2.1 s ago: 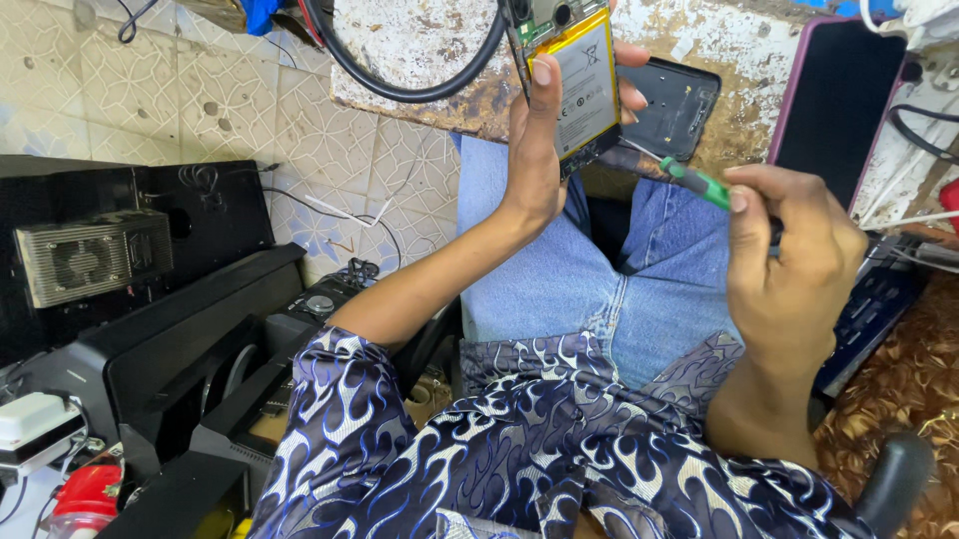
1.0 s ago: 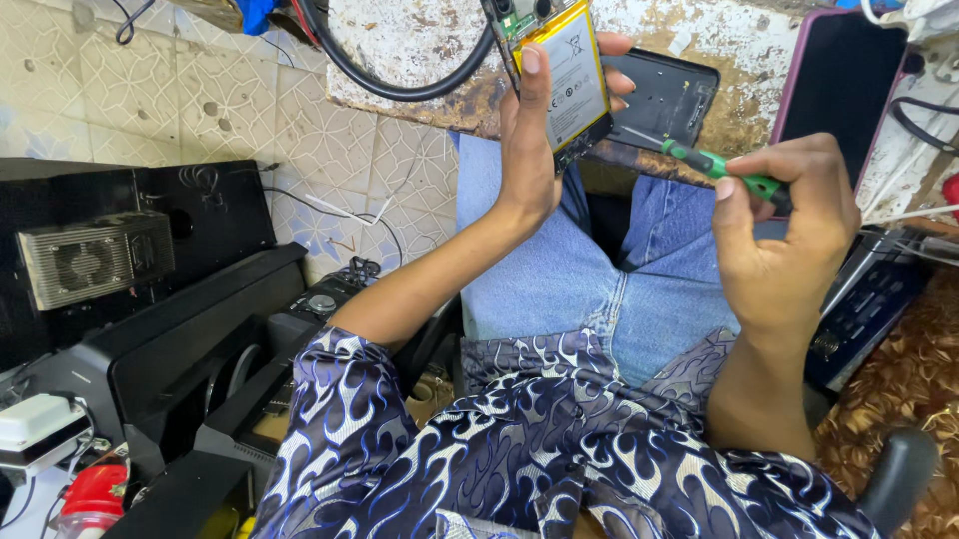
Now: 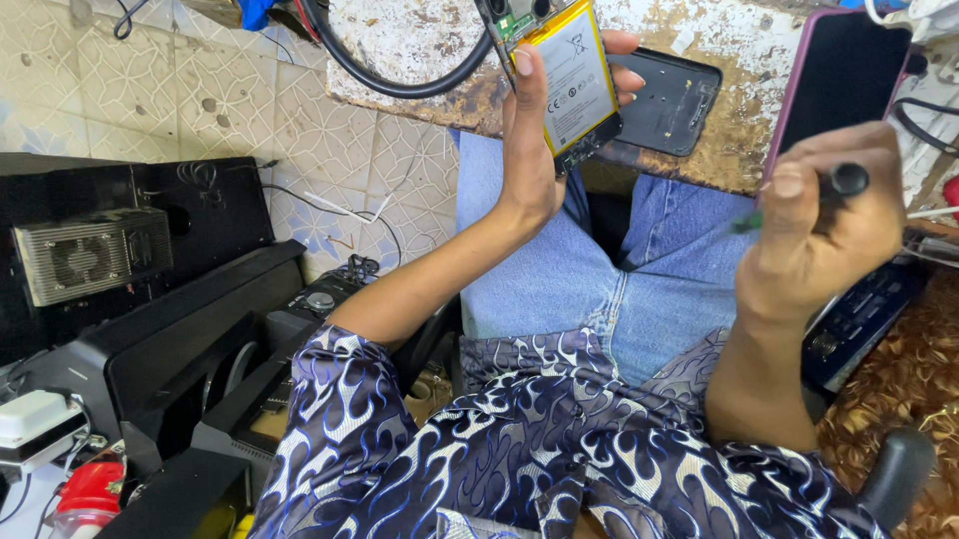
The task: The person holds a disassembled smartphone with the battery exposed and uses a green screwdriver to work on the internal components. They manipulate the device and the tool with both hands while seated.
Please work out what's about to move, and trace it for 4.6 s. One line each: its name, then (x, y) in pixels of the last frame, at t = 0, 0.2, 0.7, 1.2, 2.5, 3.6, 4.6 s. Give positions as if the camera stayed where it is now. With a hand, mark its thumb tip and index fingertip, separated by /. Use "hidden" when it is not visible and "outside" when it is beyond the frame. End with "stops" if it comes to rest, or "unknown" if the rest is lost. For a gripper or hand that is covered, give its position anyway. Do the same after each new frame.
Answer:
opened smartphone with exposed battery: (565, 67) (564, 70) (571, 82) (580, 87) (555, 69) (546, 67) (540, 68)
green screwdriver: (767, 214) (685, 151) (666, 151) (655, 149) (728, 177) (687, 170) (669, 175)
small black plastic phone part: (589, 144) (590, 150) (592, 156) (594, 160) (580, 142) (576, 135) (566, 130)
left hand: (521, 58)/(613, 45) (521, 66)/(619, 47) (533, 75)/(632, 59) (543, 76)/(629, 42) (493, 56)/(603, 46) (479, 56)/(605, 46) (479, 69)/(581, 43)
right hand: (799, 171)/(786, 187) (645, 131)/(669, 128) (635, 145)/(650, 144) (640, 151)/(652, 138) (770, 190)/(774, 160) (709, 170)/(745, 162) (655, 182)/(682, 152)

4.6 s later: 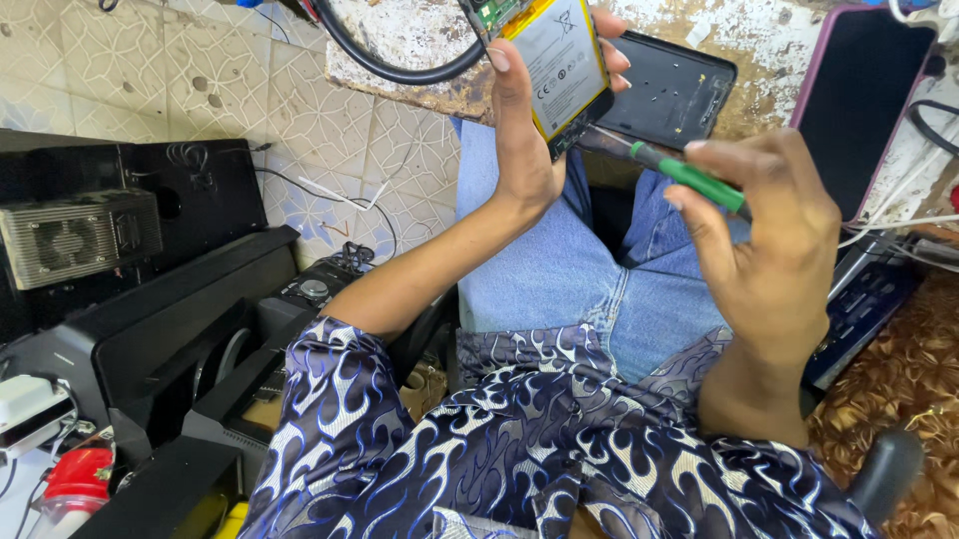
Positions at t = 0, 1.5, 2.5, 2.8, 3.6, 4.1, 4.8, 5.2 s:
opened smartphone with exposed battery: (557, 57) (558, 49) (563, 50) (566, 51) (590, 72) (593, 77) (610, 76) (597, 72)
green screwdriver: (686, 174) (686, 163) (688, 165) (733, 177) (644, 170) (634, 174) (631, 166) (636, 161)
small black plastic phone part: (581, 124) (584, 119) (588, 121) (590, 124) (598, 157) (595, 164) (600, 165) (596, 157)
left hand: (493, 56)/(601, 31) (494, 33)/(593, 17) (501, 39)/(603, 22) (501, 38)/(604, 18) (535, 53)/(641, 47) (544, 60)/(635, 26) (566, 67)/(660, 73) (551, 55)/(635, 60)
right hand: (671, 181)/(700, 150) (694, 185)/(716, 159) (710, 174)/(722, 169) (755, 190)/(763, 176) (629, 165)/(627, 158) (626, 170)/(620, 160) (627, 173)/(629, 154) (629, 165)/(635, 151)

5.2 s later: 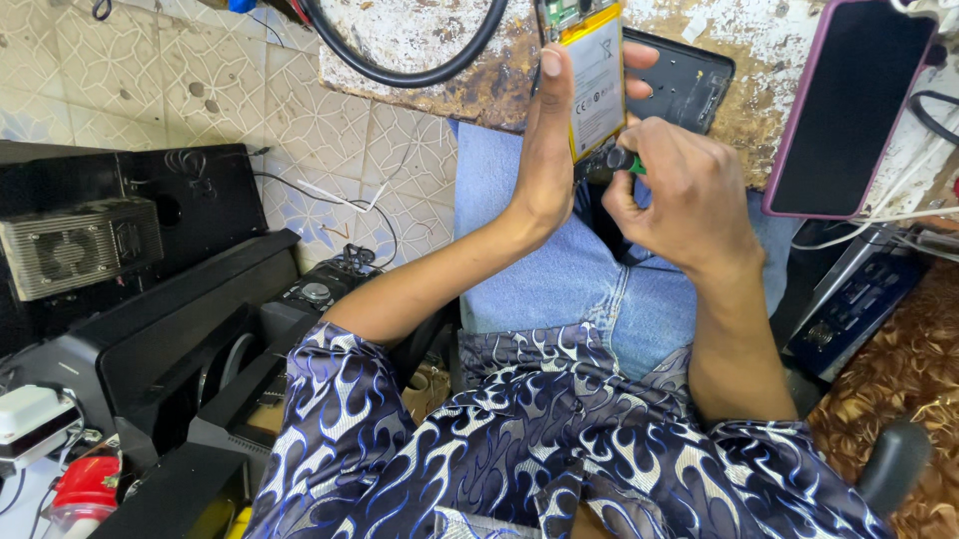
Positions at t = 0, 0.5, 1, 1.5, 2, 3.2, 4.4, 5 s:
opened smartphone with exposed battery: (590, 75) (576, 70) (567, 59) (553, 56) (538, 51) (519, 49) stops
green screwdriver: (632, 162) (639, 151) (636, 120) (670, 95) (746, 179) (643, 174) (639, 180) (661, 159)
small black plastic phone part: (592, 160) (595, 146) (593, 131) (585, 121) (566, 116) (550, 111) stops
left hand: (543, 59)/(629, 61) (546, 59)/(620, 41) (545, 45)/(610, 28) (527, 55)/(590, 24) (482, 44)/(588, 24) (460, 63)/(568, 30) (450, 45)/(563, 20) (451, 40)/(555, 17)
right hand: (626, 166)/(631, 152) (635, 151)/(636, 136) (630, 124)/(637, 113) (663, 106)/(675, 89) (790, 190)/(760, 143) (659, 185)/(669, 171) (657, 188)/(665, 166) (686, 166)/(701, 156)

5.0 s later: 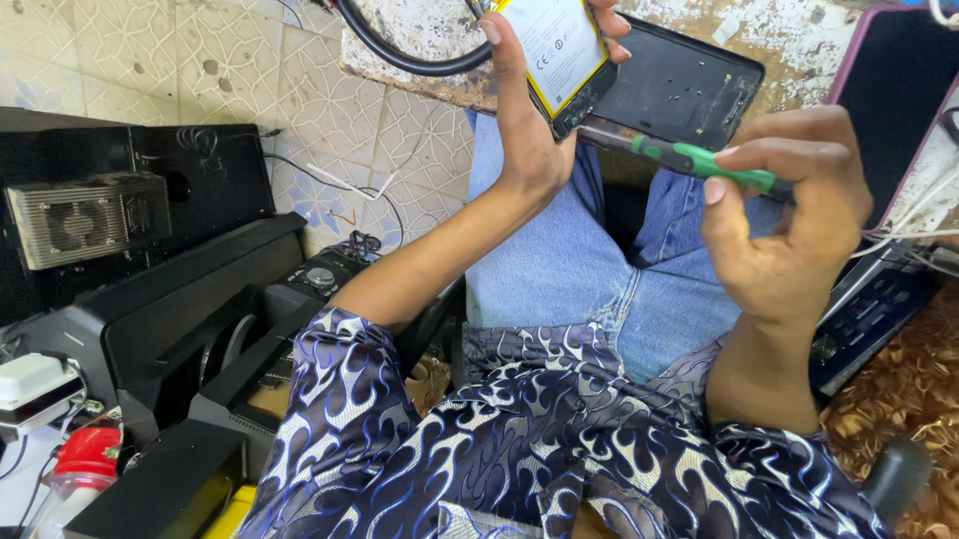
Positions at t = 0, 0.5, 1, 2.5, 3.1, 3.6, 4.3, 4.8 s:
opened smartphone with exposed battery: (551, 33) (631, 82) (632, 87) (631, 66) (634, 70) (634, 80) (619, 85) (613, 86)
green screwdriver: (692, 159) (790, 97) (844, 87) (809, 66) stops
small black plastic phone part: (584, 102) (630, 172) (628, 172) (681, 154) (768, 46) (776, 51) stops
left hand: (483, 25)/(591, 8) (644, 50)/(692, 65) (638, 49)/(685, 54) (565, 28)/(695, 61) (568, 31)/(692, 66) (574, 49)/(691, 84) (561, 59)/(665, 91) (556, 60)/(656, 95)
right hand: (716, 168)/(732, 158) (821, 139)/(822, 115) (864, 114)/(862, 96) (662, 162)/(692, 166) (761, 69)/(775, 65) (623, 152)/(629, 145) (612, 149)/(616, 155) (611, 158)/(608, 158)

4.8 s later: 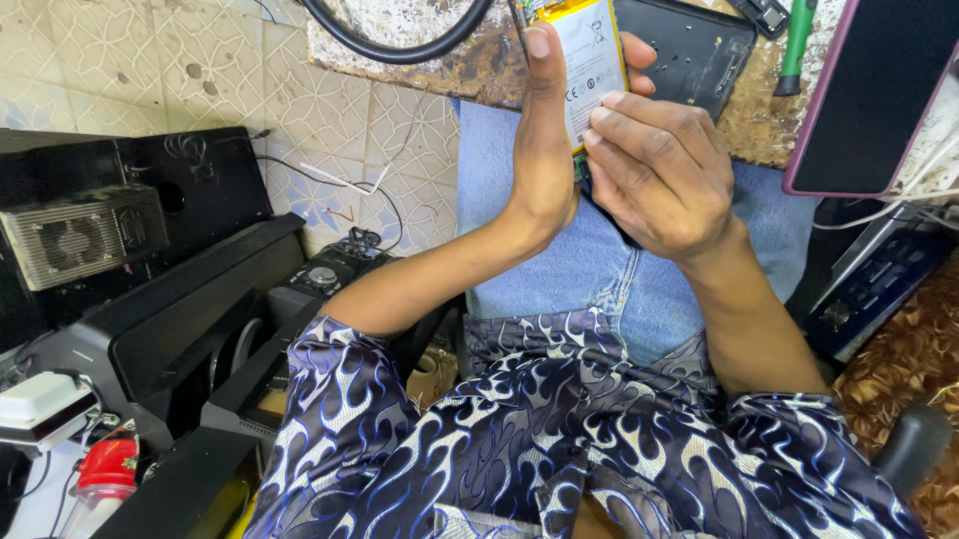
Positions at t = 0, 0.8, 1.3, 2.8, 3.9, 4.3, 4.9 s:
left hand: (522, 40)/(637, 69) (524, 40)/(633, 70) (531, 43)/(635, 73) (531, 108)/(650, 50) (488, 28)/(634, 28) (539, 24)/(663, 47) (499, 29)/(643, 42)
right hand: (593, 140)/(590, 141) (585, 144)/(589, 139) (587, 146)/(591, 140) (747, 116)/(718, 148) (614, 128)/(617, 120) (618, 150)/(623, 133) (608, 136)/(628, 127)

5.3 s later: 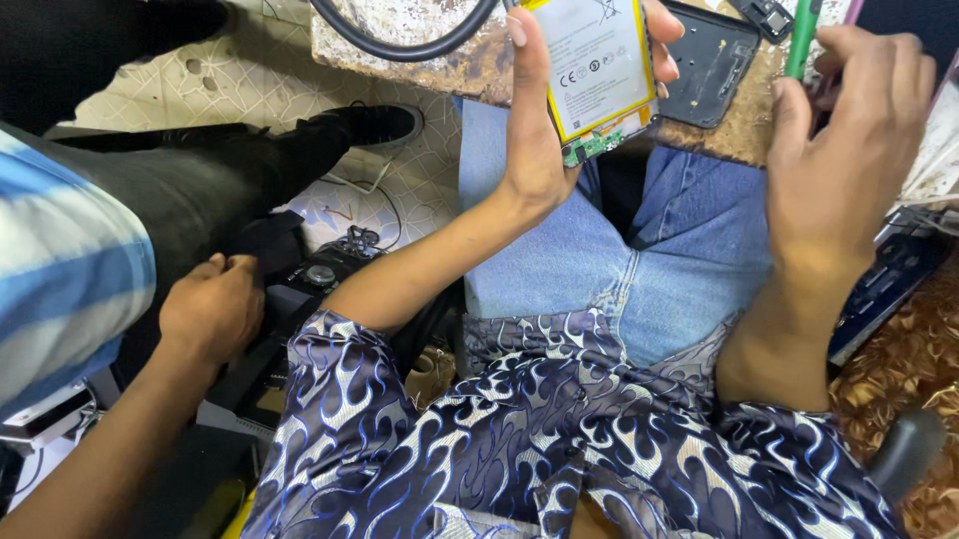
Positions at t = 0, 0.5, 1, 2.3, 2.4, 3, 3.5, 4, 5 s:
opened smartphone with exposed battery: (592, 52) (588, 45) (578, 43) (572, 41) (571, 39) (573, 35) (578, 33) (589, 48) (596, 78)
green screwdriver: (805, 27) (902, 25) (682, 163) (669, 161) (676, 174) (663, 150) (679, 158) (693, 159) (705, 192)
left hand: (509, 25)/(665, 36) (508, 20)/(661, 26) (497, 18)/(647, 14) (520, 30)/(628, 22) (515, 25)/(623, 22) (519, 23)/(615, 22) (519, 15)/(627, 17) (524, 21)/(627, 30) (525, 38)/(640, 57)
right hand: (782, 79)/(822, 44) (929, 73)/(926, 18) (715, 188)/(726, 163) (668, 187)/(681, 173) (689, 202)/(706, 159) (688, 169)/(692, 144) (713, 166)/(714, 132) (678, 198)/(723, 140) (722, 193)/(731, 163)

